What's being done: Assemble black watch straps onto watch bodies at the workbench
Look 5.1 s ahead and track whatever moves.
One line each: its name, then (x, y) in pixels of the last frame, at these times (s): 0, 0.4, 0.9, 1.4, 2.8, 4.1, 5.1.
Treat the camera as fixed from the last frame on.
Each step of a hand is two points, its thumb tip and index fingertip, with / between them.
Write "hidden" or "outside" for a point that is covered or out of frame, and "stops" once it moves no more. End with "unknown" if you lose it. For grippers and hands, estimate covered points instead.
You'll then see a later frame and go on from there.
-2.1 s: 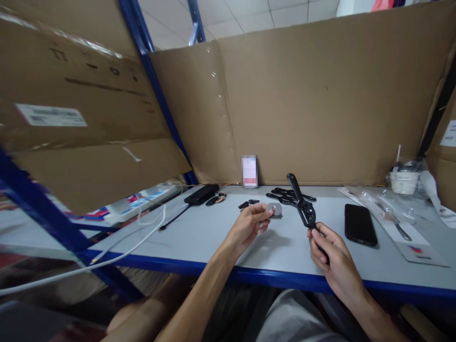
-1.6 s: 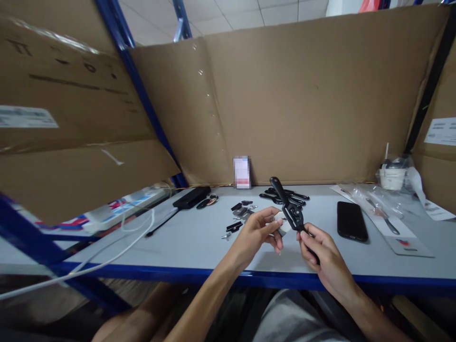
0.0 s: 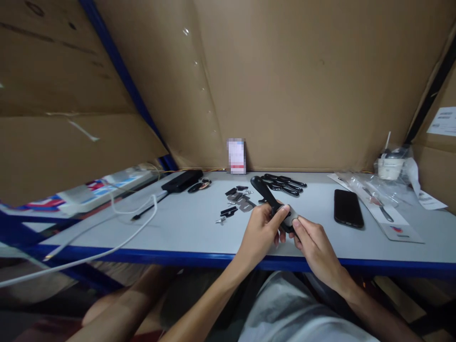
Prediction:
black watch strap with case: (287, 219) (287, 218) (297, 214) (290, 222) (290, 220) (293, 220) (294, 221)
grey metal plate: (291, 217) (290, 217) (299, 211) (292, 219) (292, 217) hidden hidden
small black plastic cover piece: (229, 211) (229, 211) (229, 211) (229, 211) (240, 198) (297, 215) (298, 216)
left hand: (297, 205)/(287, 223) (297, 205)/(288, 220) (274, 213)/(273, 223) (223, 217)/(225, 208) (244, 200)/(236, 203) (300, 211)/(293, 234) (300, 211)/(301, 214)
right hand: (292, 218)/(294, 240) (292, 219)/(294, 241) (302, 215)/(305, 237) (297, 223)/(303, 245) (300, 223)/(299, 240) (301, 219)/(304, 240) (299, 221)/(302, 243)

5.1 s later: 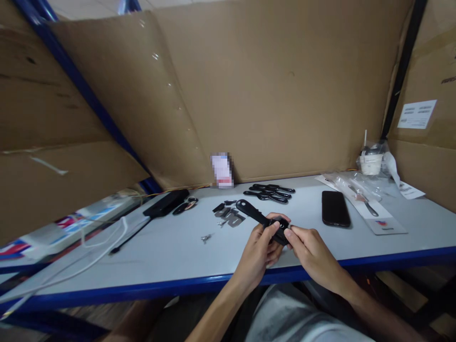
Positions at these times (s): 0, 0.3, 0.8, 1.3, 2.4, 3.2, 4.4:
small silver screw: (207, 238) (207, 238) (207, 238) (207, 238) hidden (264, 234) hidden
left hand: (283, 220)/(287, 222) (282, 221)/(286, 223) (282, 224)/(284, 224) (282, 223)/(285, 224) (207, 239)/(211, 232) (268, 232)/(267, 235) (274, 234)/(279, 240)
right hand: (285, 229)/(290, 251) (284, 230)/(289, 251) (283, 231)/(289, 252) (284, 230)/(291, 251) (285, 231)/(295, 252) (285, 232)/(285, 247) (287, 233)/(287, 242)

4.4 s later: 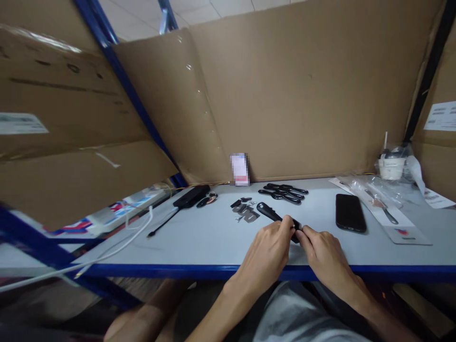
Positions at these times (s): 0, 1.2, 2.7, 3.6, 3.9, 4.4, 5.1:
black watch strap with case: (295, 231) (278, 222) (293, 228) stops
left hand: (289, 233)/(293, 239) (293, 232)/(297, 235) (292, 230)/(291, 224) (293, 227)/(292, 232) (292, 230)/(293, 233) (291, 230)/(292, 226) (292, 230)/(291, 231)
right hand: (301, 234)/(300, 242) (303, 234)/(301, 241) (303, 232)/(308, 234) stops

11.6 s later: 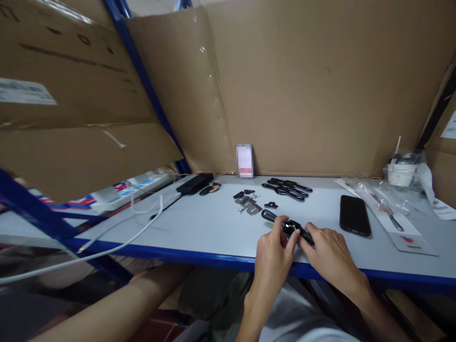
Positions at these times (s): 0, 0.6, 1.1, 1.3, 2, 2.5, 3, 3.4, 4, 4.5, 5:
left hand: (296, 230)/(293, 219) (294, 230)/(290, 217) (293, 231)/(289, 215) (294, 230)/(288, 217) (289, 231)/(288, 219) (289, 231)/(288, 218) (289, 231)/(287, 219) (284, 227)/(282, 225) (295, 228)/(292, 241) stops
right hand: (302, 235)/(306, 237) (302, 237)/(305, 236) (300, 236)/(304, 234) (301, 234)/(302, 239) (300, 234)/(302, 236) (301, 232)/(302, 239) (303, 231)/(302, 240) (304, 228)/(309, 246) (303, 229)/(310, 248) stops

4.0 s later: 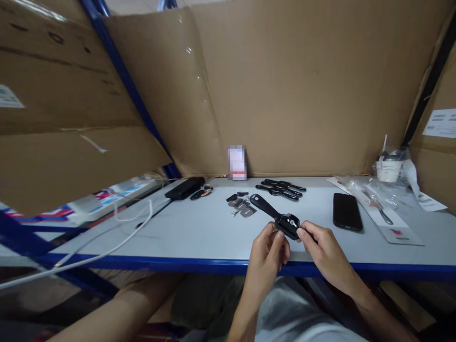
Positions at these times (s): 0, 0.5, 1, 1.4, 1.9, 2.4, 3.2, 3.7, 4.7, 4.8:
left hand: (289, 226)/(287, 239) (287, 229)/(284, 242) (288, 229)/(284, 242) (290, 231)/(287, 239) (290, 231)/(290, 239) (282, 228)/(283, 236) (286, 228)/(278, 232) (289, 231)/(286, 228) (266, 226)/(267, 224) (268, 226)/(271, 227)
right hand: (297, 228)/(304, 246) (297, 229)/(303, 246) (296, 228)/(305, 247) (296, 230)/(303, 248) (296, 229)/(306, 248) (298, 227)/(305, 246) (297, 228)/(301, 245) (297, 232)/(295, 243) (294, 235)/(294, 243) (297, 233)/(298, 241)

